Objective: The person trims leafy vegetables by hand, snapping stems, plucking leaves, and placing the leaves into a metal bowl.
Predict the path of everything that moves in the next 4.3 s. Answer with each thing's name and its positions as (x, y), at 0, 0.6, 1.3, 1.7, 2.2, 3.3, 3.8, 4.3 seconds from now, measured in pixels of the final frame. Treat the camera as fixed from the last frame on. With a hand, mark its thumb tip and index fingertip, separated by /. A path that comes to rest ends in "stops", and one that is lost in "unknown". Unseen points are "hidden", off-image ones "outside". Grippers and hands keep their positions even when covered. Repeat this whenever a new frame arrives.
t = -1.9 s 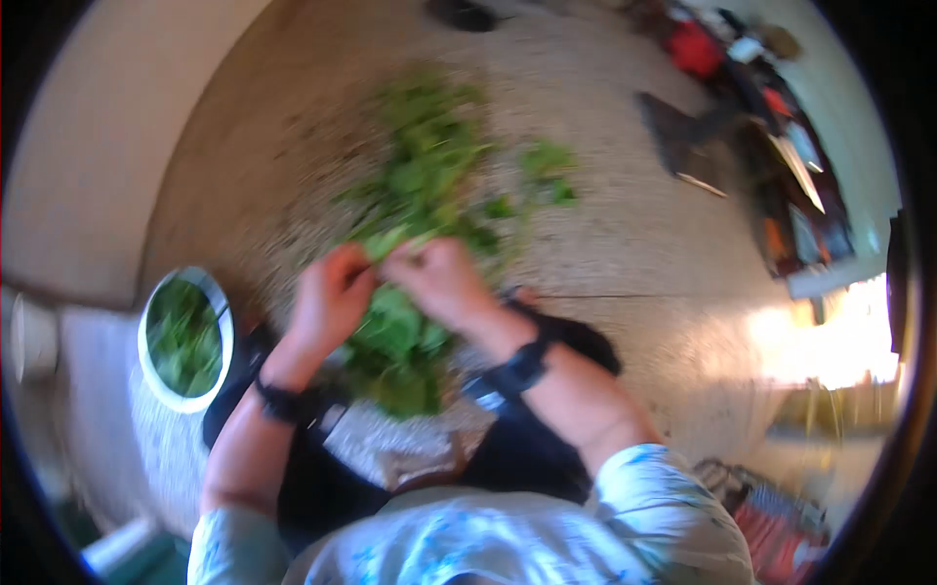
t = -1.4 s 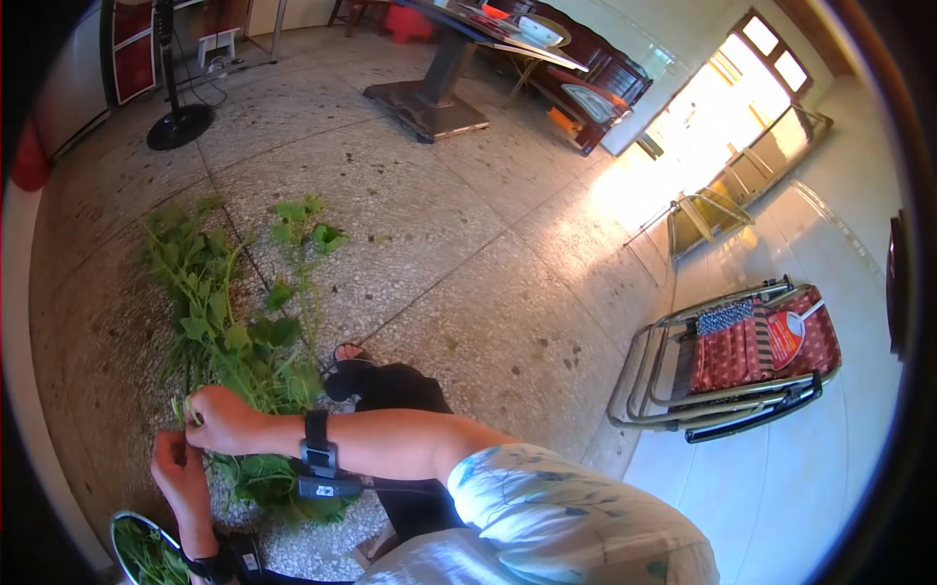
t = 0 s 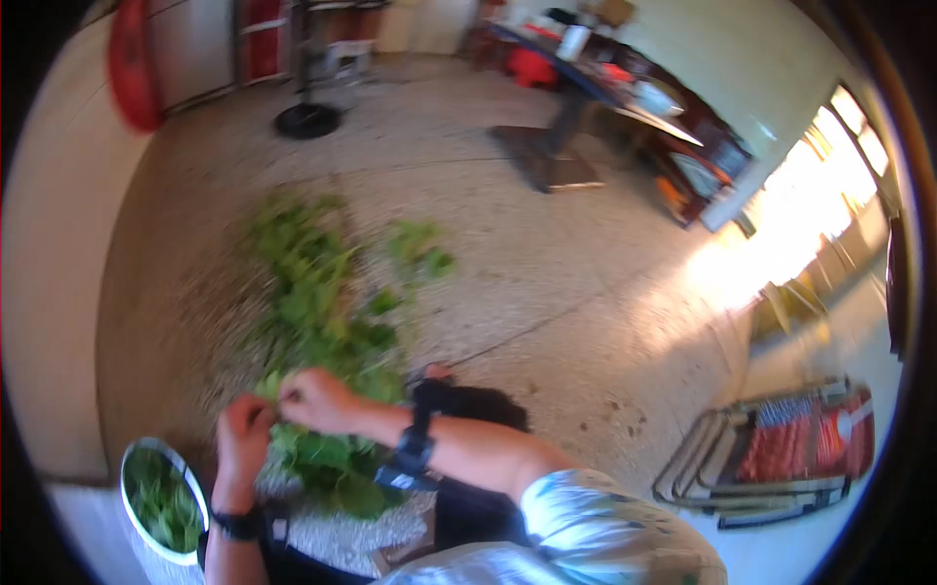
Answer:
leafy green vine stem: (272, 395) (235, 419) (261, 430) (264, 418) (266, 408) (248, 409) (227, 422) (264, 420)
broad green leaf with stalk: hidden hidden hidden hidden hidden (264, 390) (232, 392) (266, 431)
left hand: (268, 414)/(270, 415) (217, 410)/(223, 412) (264, 441)/(253, 420) (253, 427)/(250, 415) (251, 418)/(254, 409) (200, 389)/(214, 394) (173, 389)/(184, 394) (241, 413)/(241, 400)
right hand: (285, 408)/(286, 404) (274, 405)/(277, 409) (251, 406)/(252, 407) (271, 374)/(269, 378) (277, 401)/(272, 401) (290, 395)/(287, 396) (324, 349)/(322, 353) (283, 400)/(283, 398)

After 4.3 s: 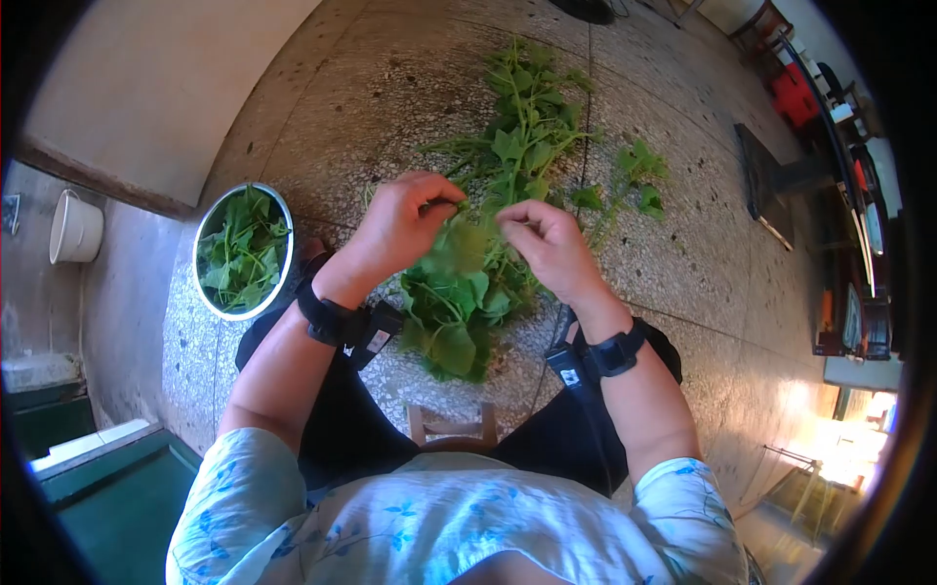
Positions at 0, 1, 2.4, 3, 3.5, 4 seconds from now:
leafy green vine stem: (468, 234) (487, 223) (477, 232) (516, 242) (531, 241) (524, 241)
broad green leaf with stalk: (461, 246) (494, 209) (434, 286) (427, 292) (456, 266) (478, 256)
left hand: (448, 210)/(459, 197) (450, 200)/(463, 191) (471, 219)/(462, 214) (463, 231)/(458, 216) (473, 238)/(476, 219) (477, 230)/(479, 218)
right hand: (506, 227)/(503, 224) (515, 215)/(514, 217) (477, 230)/(476, 218) (490, 218)/(489, 224) (506, 217)/(503, 223) (503, 213)/(502, 221)

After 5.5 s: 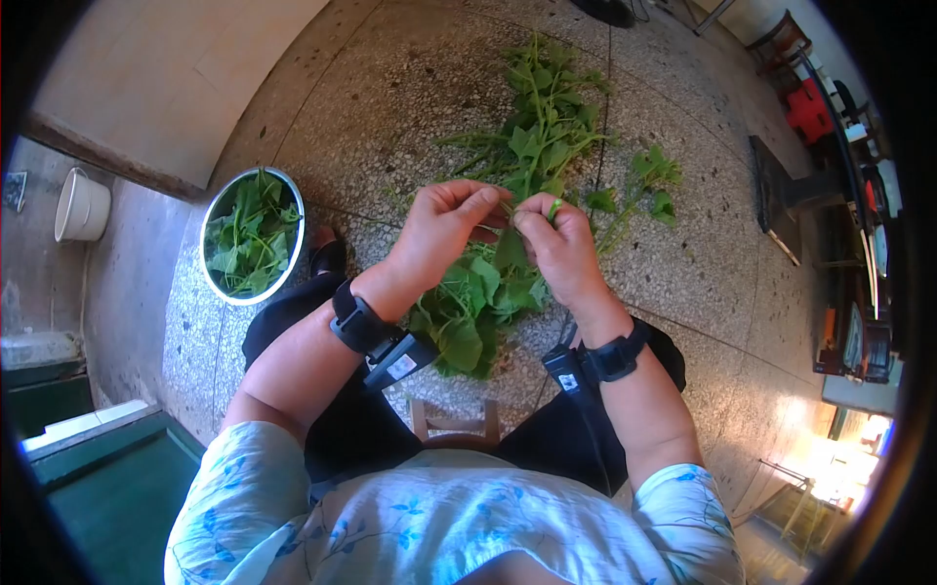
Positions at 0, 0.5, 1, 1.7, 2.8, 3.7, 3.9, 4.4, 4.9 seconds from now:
leafy green vine stem: (545, 246) (558, 254) (536, 241) (516, 240) (524, 242) (543, 238) (547, 242) (546, 247) (490, 245)
broad green leaf with stalk: (509, 246) (496, 177) (513, 195) (517, 181) (511, 195) (498, 197) (484, 195) (293, 202) hidden
left hand: (494, 193)/(508, 198) (437, 155)/(454, 165) (469, 173)/(476, 182) (484, 195)/(480, 186) (484, 205)/(480, 197) (460, 188)/(457, 178) (441, 186)/(440, 178) (267, 209)/(262, 203) (487, 238)/(486, 220)
right hand: (521, 217)/(521, 228) (538, 225)/(541, 233) (509, 217)/(521, 211) (505, 218)/(505, 207) (502, 221)/(506, 213) (512, 214)/(516, 218) (519, 216)/(522, 220) (526, 219)/(528, 224) (472, 238)/(475, 219)

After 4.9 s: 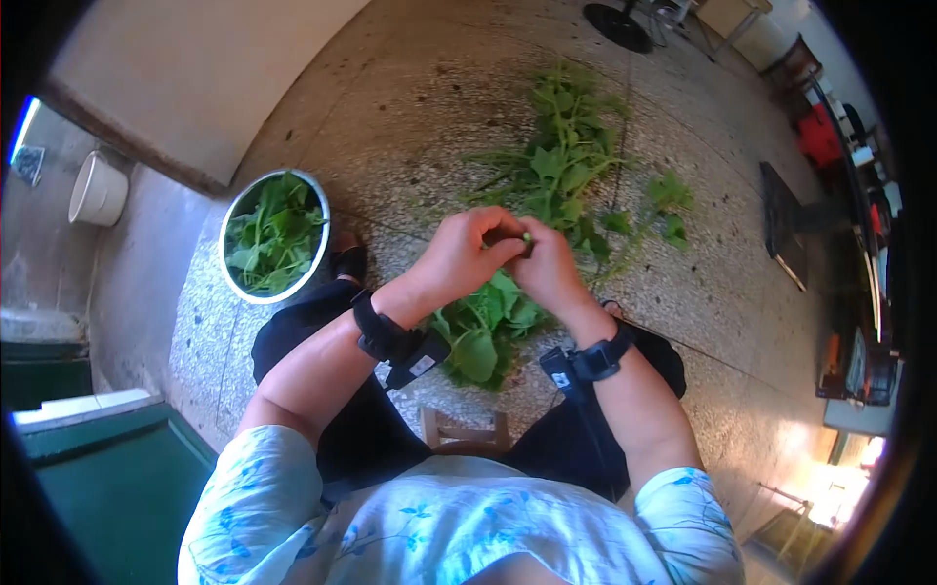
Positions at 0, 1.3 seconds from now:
leafy green vine stem: (521, 256) (547, 244)
left hand: (521, 249)/(519, 232) (541, 228)/(541, 228)
right hand: (503, 249)/(506, 231) (558, 249)/(556, 243)

